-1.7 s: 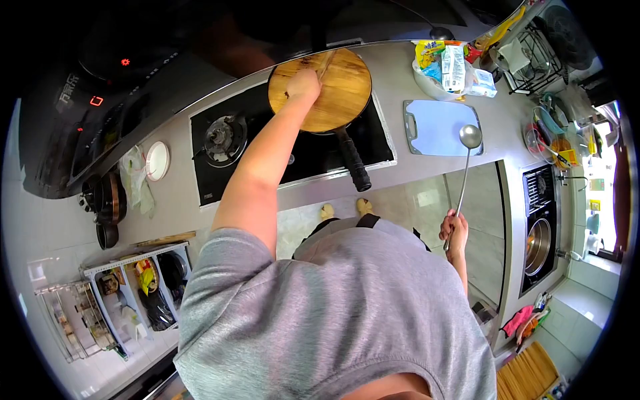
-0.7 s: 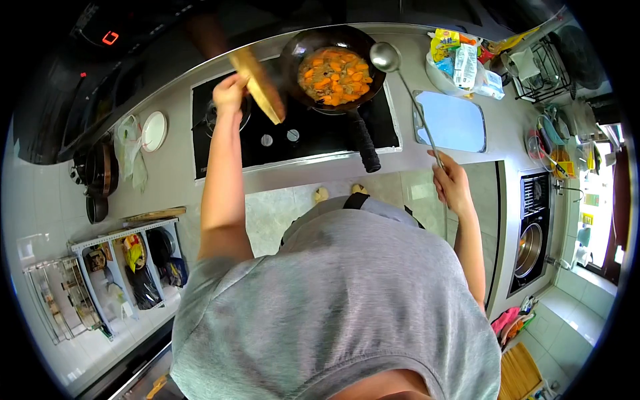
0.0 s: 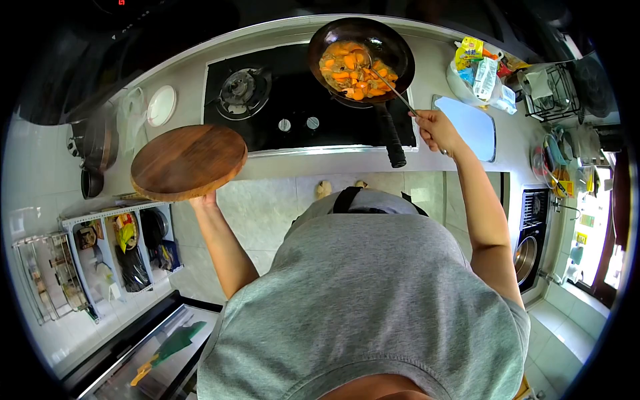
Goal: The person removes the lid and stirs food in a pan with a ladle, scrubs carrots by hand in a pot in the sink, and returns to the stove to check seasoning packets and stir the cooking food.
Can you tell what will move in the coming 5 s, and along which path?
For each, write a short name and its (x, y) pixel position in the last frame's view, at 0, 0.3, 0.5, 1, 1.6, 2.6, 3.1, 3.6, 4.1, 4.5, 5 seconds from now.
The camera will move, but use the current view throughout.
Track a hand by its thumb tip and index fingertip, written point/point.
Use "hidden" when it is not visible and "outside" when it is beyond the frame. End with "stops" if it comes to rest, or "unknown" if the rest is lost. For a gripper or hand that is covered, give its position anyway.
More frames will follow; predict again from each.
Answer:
long steel ladle: (396, 94) (397, 97) (392, 106) (397, 86) (413, 76) (371, 102) (379, 80) (388, 75) (404, 77) (428, 105) (396, 94)
right hand: (418, 119)/(410, 118) (434, 141)/(430, 128) (440, 150)/(435, 134) (425, 128)/(422, 115) (426, 116)/(426, 109) (407, 143)/(402, 129) (415, 116)/(405, 98) (420, 109)/(409, 91) (441, 118)/(433, 101) (468, 137)/(458, 119) (434, 139)/(429, 122)

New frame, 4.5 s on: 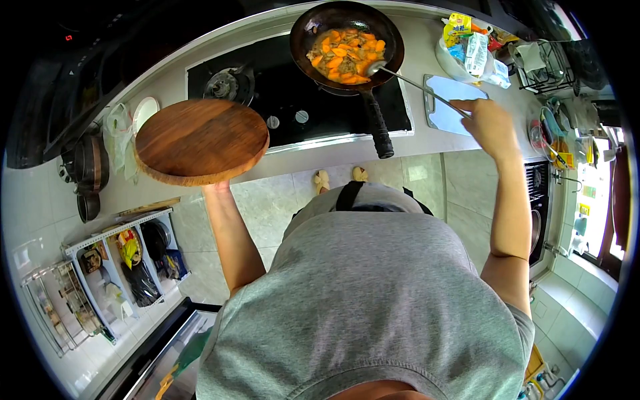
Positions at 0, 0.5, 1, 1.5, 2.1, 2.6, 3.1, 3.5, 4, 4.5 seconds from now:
long steel ladle: (422, 89) (387, 80) (387, 81) (375, 90) (366, 91) (363, 92) (365, 91) (381, 103) (390, 70) (405, 81)
right hand: (468, 121)/(455, 102) (431, 125)/(425, 107) (424, 115)/(416, 98) (414, 137)/(409, 118) (402, 135)/(399, 118) (399, 138)/(394, 119) (403, 133)/(396, 115) (422, 141)/(415, 125) (421, 106)/(411, 89) (425, 124)/(419, 106)

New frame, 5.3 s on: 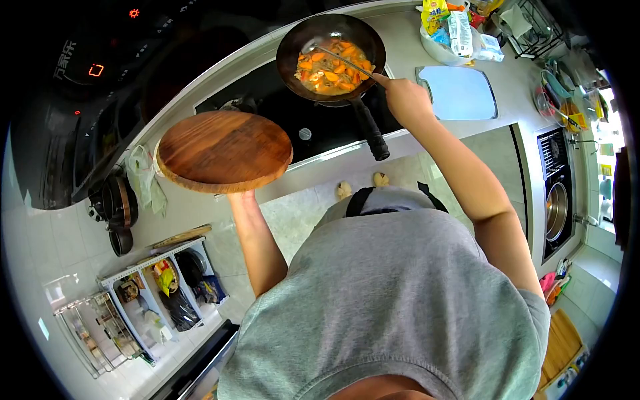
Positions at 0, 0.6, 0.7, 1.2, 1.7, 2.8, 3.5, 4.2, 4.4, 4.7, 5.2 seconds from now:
round wooden lid: hidden hidden hidden (295, 63) (326, 56) (333, 58) (330, 50) stops
long steel ladle: (352, 66) (368, 78) (385, 82) (399, 91) (462, 123) (467, 134) (452, 102) (442, 92) stops
right hand: (398, 96)/(380, 77) (417, 118)/(400, 97) (428, 125)/(415, 103) (437, 139)/(432, 122) (471, 174)/(466, 163) (467, 169)/(462, 168) (433, 119)/(438, 122) (446, 150)/(449, 140) (457, 207)/(458, 199) (446, 286)/(447, 282) (465, 296)/(467, 291)

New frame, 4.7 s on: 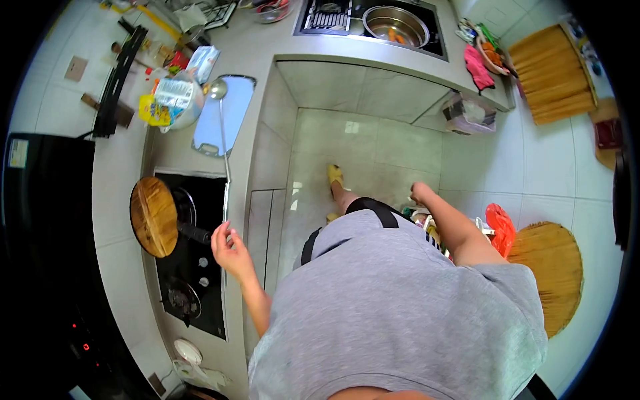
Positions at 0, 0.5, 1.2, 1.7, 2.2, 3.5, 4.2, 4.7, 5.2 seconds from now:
whole orange carrot: hidden (381, 39) (381, 39) (381, 39) (374, 44) (399, 9) (410, 7) (392, 25) (379, 40)
left hand: (230, 232)/(226, 223) (326, 114)/(325, 102) (363, 32)/(363, 26) (361, 11)/(362, 10) (380, 22)/(380, 23) (395, 5)/(401, 9) (416, 13)/(408, 11) (400, 38)/(395, 40) (380, 49)/(372, 46)
right hand: (412, 196)/(410, 191) (439, 173)/(436, 168) (433, 102)/(428, 99) (406, 34)/(403, 31) (376, 53)/(379, 53) (406, 6)/(405, 7) outside/(419, 3) (404, 18)/(400, 20) (395, 46)/(396, 46)

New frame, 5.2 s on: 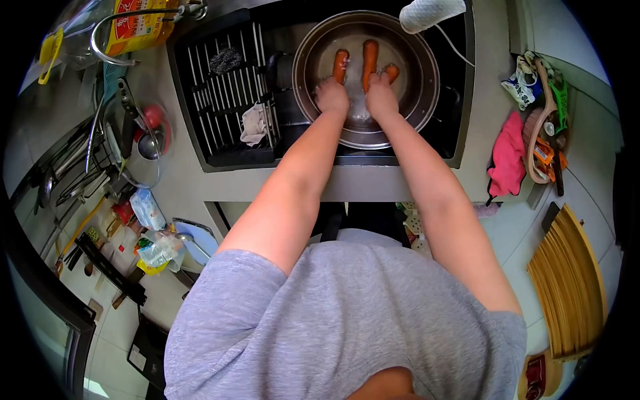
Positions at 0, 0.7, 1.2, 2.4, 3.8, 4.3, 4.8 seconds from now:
whole orange carrot: (340, 68) (357, 69) (381, 72) stops
whole orange carrot: (369, 63) (361, 98) (359, 128) (372, 177) (346, 66) (343, 78) (343, 78)
whole orange carrot: (389, 74) (389, 74) (389, 74) (389, 74) (384, 67) (377, 79) (385, 119)
left hand: (343, 89)/(329, 82) (360, 123)/(352, 115) (355, 121)/(351, 117) (371, 154)/(361, 159) (348, 87)/(336, 75) (364, 94)/(356, 83) (381, 121)/(372, 142)
right hand: (372, 84)/(373, 78) (385, 61)/(368, 63) (390, 110)/(358, 89) (396, 145)/(363, 108) (374, 59)/(383, 63) (370, 71)/(376, 67) (396, 68)/(405, 91)

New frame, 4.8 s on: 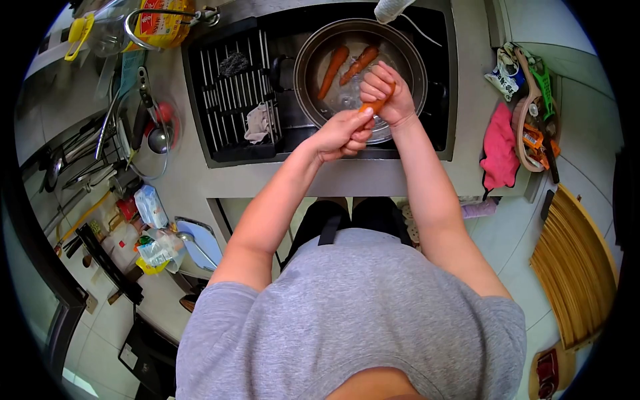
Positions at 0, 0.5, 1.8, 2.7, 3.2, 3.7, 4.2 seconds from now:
whole orange carrot: (359, 64) (359, 64) (359, 64) (359, 64) (387, 58) (366, 76) (352, 150)
whole orange carrot: (373, 105) (354, 83) (360, 111) (339, 76) (334, 67) (331, 72) (331, 72)
left hand: (370, 109)/(363, 128) (356, 109)/(348, 107) (351, 111)/(356, 136) (344, 91)/(336, 91) (344, 94)/(340, 86) (374, 117)/(369, 114) (359, 108)/(346, 96)
right hand: (382, 63)/(390, 82) (349, 77)/(358, 65) (357, 88)/(362, 73) (388, 74)/(392, 66) (375, 77)/(387, 61) (374, 52)/(372, 65) (388, 61)/(367, 67)

